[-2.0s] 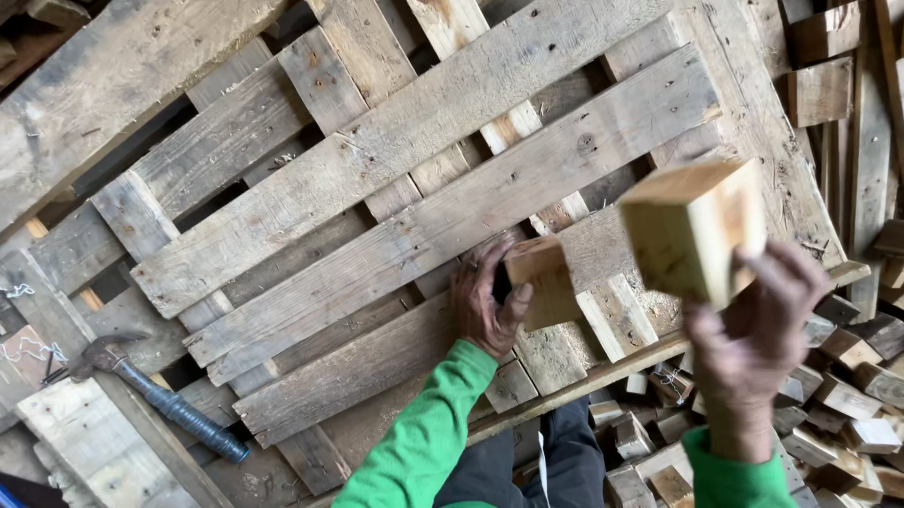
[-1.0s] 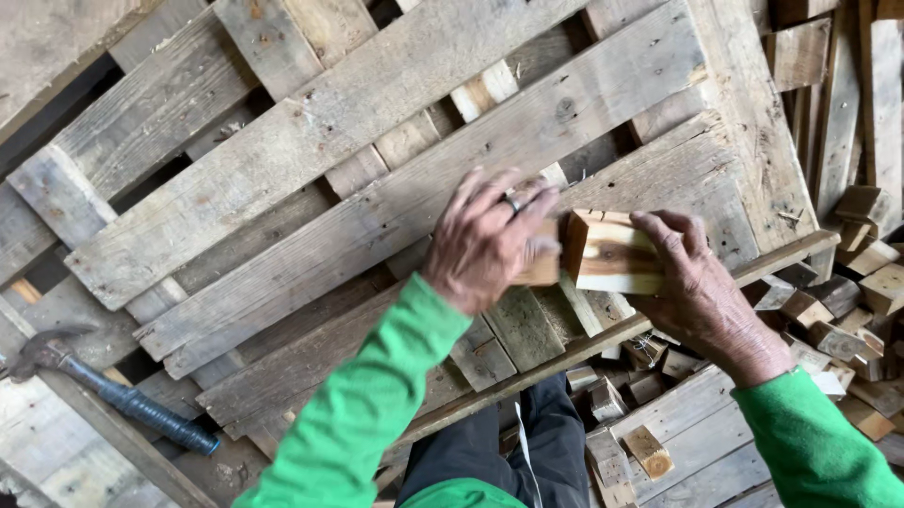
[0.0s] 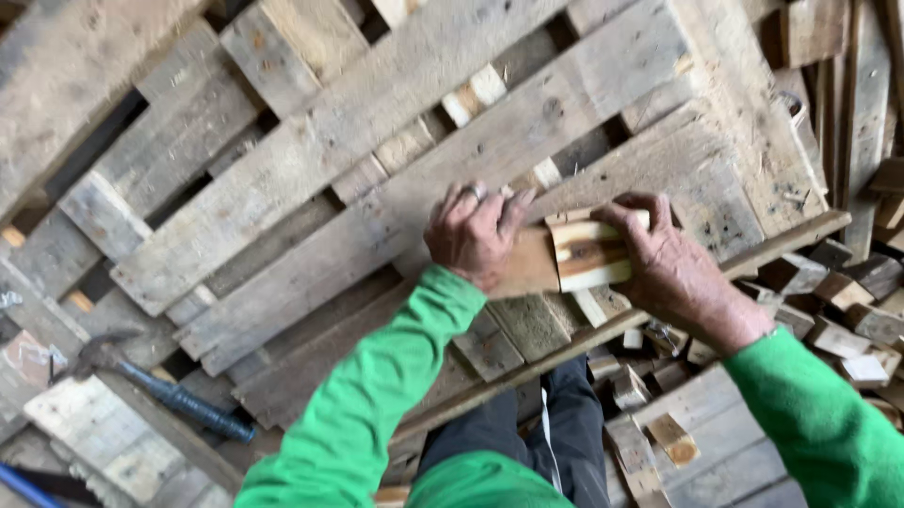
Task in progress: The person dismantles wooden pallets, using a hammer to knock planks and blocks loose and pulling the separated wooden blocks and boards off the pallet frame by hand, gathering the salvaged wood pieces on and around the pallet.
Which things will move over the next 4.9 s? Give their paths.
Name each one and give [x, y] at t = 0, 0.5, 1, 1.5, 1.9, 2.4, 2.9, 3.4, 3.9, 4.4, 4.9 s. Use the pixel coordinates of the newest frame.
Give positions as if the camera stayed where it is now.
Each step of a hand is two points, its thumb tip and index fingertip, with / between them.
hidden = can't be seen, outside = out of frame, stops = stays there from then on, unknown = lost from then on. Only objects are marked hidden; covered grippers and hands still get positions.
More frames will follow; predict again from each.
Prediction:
pale wooden block with reddish-brown streak: [593, 250] [649, 208] [645, 225] stops
brown wooden block: [525, 262] [559, 282] [659, 368] [722, 423] outside hidden hidden hidden hidden hidden hidden
tan wooden block with dark crack: hidden hidden hidden [871, 371] [871, 371] [843, 361] [798, 414] [713, 378] [640, 378] [680, 361] [711, 360]
yellowish wooden block with printed stamp: hidden hidden hidden [829, 410] [829, 410] [829, 410] [829, 410] [829, 410] [789, 401] [787, 396] [726, 365]
left hand: [536, 209]/[509, 219] [572, 315]/[552, 233] [626, 441]/[610, 377] [713, 413]/[692, 369] [679, 464]/[664, 443] [651, 413]/[632, 397] [705, 410]/[691, 384] [717, 384]/[688, 366] [641, 378]/[622, 369] [674, 355]/[655, 345] [693, 359]/[680, 346]
right hand: [614, 278]/[597, 209] [633, 262]/[681, 182] [646, 354]/[728, 309] [754, 402]/[726, 388] [896, 437]/[859, 417] [838, 333]/[874, 372] [802, 431]/[782, 400] [773, 393]/[766, 392] [796, 393]/[806, 416] [791, 404]/[789, 389] [714, 365]/[710, 347]

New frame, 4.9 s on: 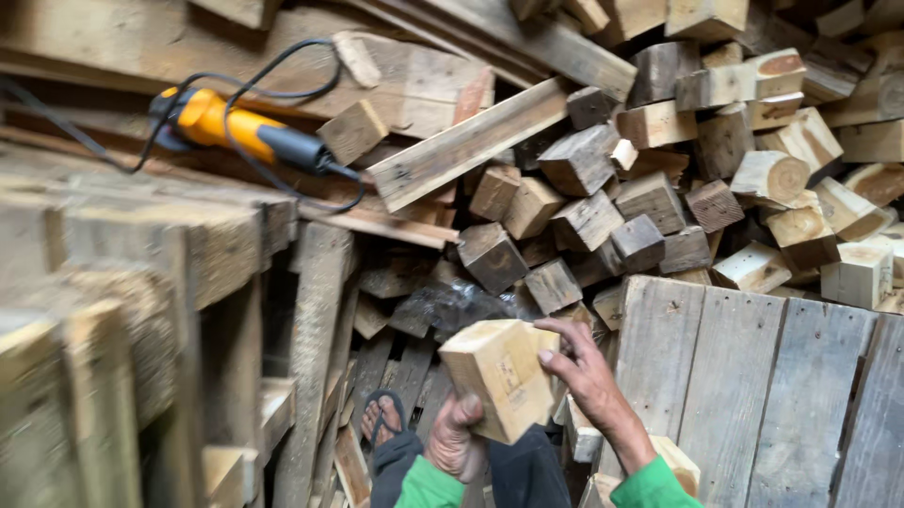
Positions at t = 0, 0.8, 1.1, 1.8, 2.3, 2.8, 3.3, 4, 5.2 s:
tan wooden block with dark crack: [494, 378] outside outside outside stops
yellowish wooden block with printed stamp: [545, 347] outside outside outside outside outside outside outside outside
left hand: [474, 399]/[495, 358] outside outside outside outside outside outside outside outside
right hand: [541, 354]/[536, 321] outside outside outside outside outside outside outside unknown

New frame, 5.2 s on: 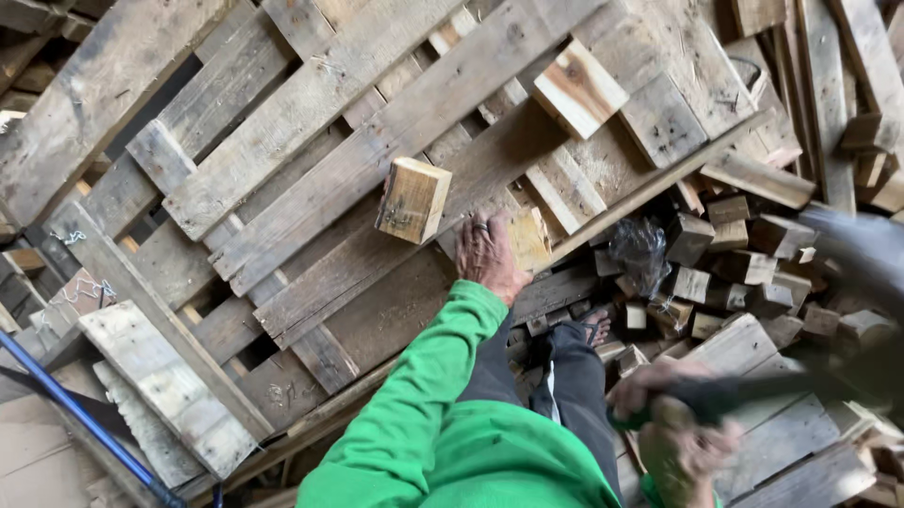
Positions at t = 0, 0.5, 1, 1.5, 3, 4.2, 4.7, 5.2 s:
yellowish wooden block with printed stamp: [524, 240] [525, 237] [528, 239] [516, 240] [504, 230] [550, 215] stops
claw hammer with blue-gray grip: [784, 384] [751, 330] [755, 295] [615, 290] [595, 302] [773, 274] [843, 340] [732, 367]
left hand: [533, 279]/[504, 212] [536, 270]/[507, 208] [532, 269]/[507, 211] [528, 272]/[493, 209] [526, 257]/[472, 205] [547, 262]/[511, 206] stops
right hand: [653, 406]/[636, 390] [644, 340]/[637, 345] [646, 333]/[631, 339] [596, 323]/[592, 339] [593, 336]/[599, 355] [843, 316]/[784, 321] [705, 302]/[690, 321] [656, 328]/[652, 339]

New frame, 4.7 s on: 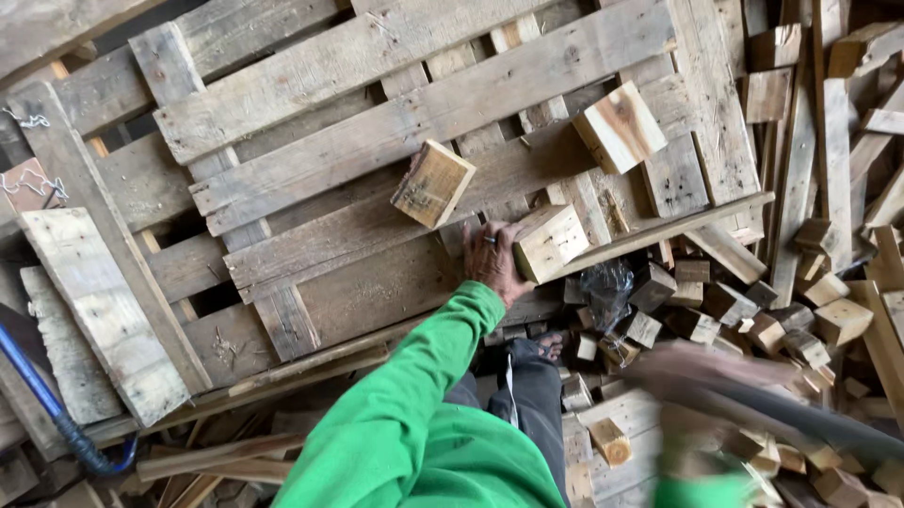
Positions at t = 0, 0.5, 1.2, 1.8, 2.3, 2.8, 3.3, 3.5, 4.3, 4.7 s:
yellowish wooden block with printed stamp: [551, 243] [549, 244] [557, 251] [558, 248] [546, 235] [554, 231] [547, 228] [551, 224] [549, 227] [565, 178]
claw hammer with blue-gray grip: [798, 421] [694, 423] [643, 318] [651, 337] [698, 337] [770, 387] [757, 349] [737, 451] [603, 331] [660, 335]
left hand: [530, 287]/[514, 224] [534, 287]/[513, 225] [542, 288]/[523, 229] [547, 249]/[536, 231] [517, 279]/[479, 228] [547, 275]/[511, 218] [553, 262]/[507, 219] [557, 270]/[510, 221] [552, 270]/[508, 224] [547, 234]/[513, 180]
right hand: [688, 360]/[667, 374] [634, 373]/[626, 382] [610, 363]/[601, 384] [619, 368]/[608, 388] [649, 354]/[627, 359] [723, 402]/[678, 398] [673, 371]/[665, 391] [663, 436]/[651, 431] [571, 367]/[570, 380] [601, 352]/[593, 361]

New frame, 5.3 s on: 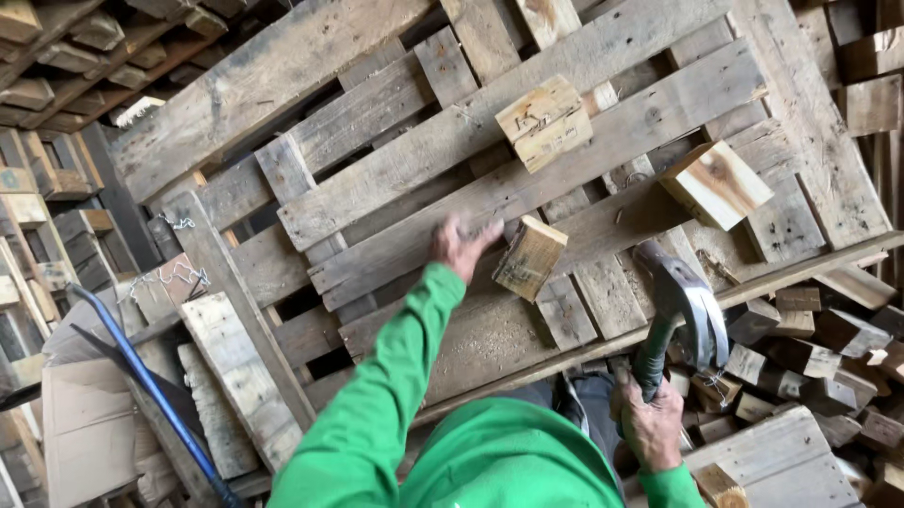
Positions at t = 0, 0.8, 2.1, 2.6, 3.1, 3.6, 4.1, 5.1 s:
pale wooden block with reddish-brown streak: [716, 185] [716, 185] [716, 185] [716, 185] [716, 185] [716, 185] [716, 185] [629, 210]
tan wooden block with dark crack: [530, 258] [562, 265] [521, 232] [513, 232] [538, 263] [540, 260] [453, 130] [442, 135]
claw hammer with blue-gray grip: [658, 343] [653, 376] [662, 367] [643, 354] [801, 501] [688, 364] [647, 312] [736, 376]
left hand: [503, 227]/[469, 212] [552, 270]/[542, 238] [533, 261]/[492, 209] [526, 268]/[487, 216] [542, 297]/[515, 240] [545, 297]/[517, 242] [486, 157]/[412, 120] [629, 261]/[590, 180]
right hand: [618, 362]/[619, 385] [628, 409]/[626, 430] [637, 393]/[637, 408] [613, 388]/[619, 392] [686, 475]/[667, 456] [620, 360]/[629, 376] [624, 352]/[629, 357] [689, 401]/[673, 417]

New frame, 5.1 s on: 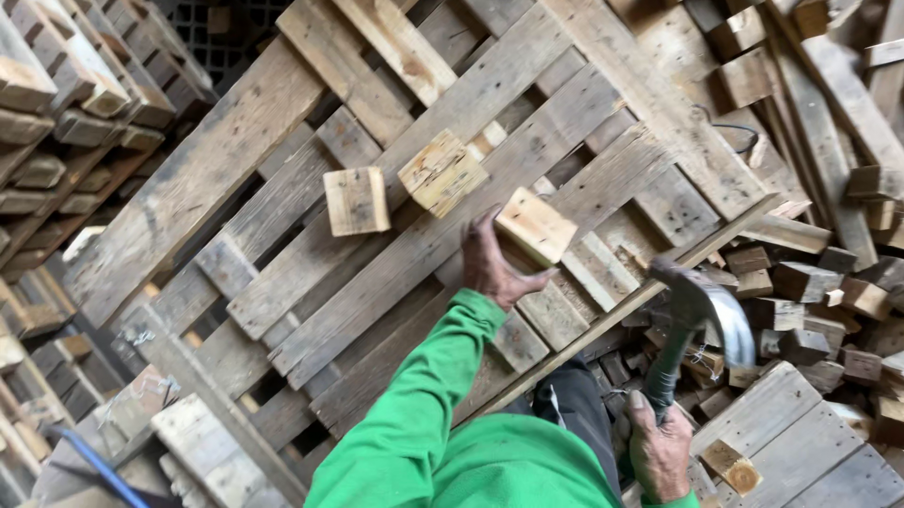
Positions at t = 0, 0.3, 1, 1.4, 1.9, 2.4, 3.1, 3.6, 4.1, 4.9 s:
pale wooden block with reddish-brown streak: [534, 227] [498, 252] [492, 242] [525, 271] [554, 316] [553, 318] [553, 306] [557, 307] stops
claw hammer with blue-gray grip: [672, 356] [740, 458] [698, 364] [637, 353] outside outside [609, 364] [618, 377] [609, 388] [666, 361]
left hand: [553, 271]/[499, 206] [528, 289]/[463, 235] [495, 280]/[458, 205] [541, 320]/[501, 259] [560, 348]/[520, 296] [556, 348]/[523, 295] [567, 333]/[529, 280] [569, 335]/[533, 287] [568, 328]/[530, 275] [521, 288]/[549, 322]
right hand: [636, 390]/[630, 408] [647, 473]/[629, 435] [622, 394]/[617, 376] [621, 394]/[615, 400] [683, 503]/[659, 501] outside/[649, 468] [612, 411]/[619, 414] [619, 417]/[621, 428] [609, 425]/[618, 425] [639, 391]/[639, 411]

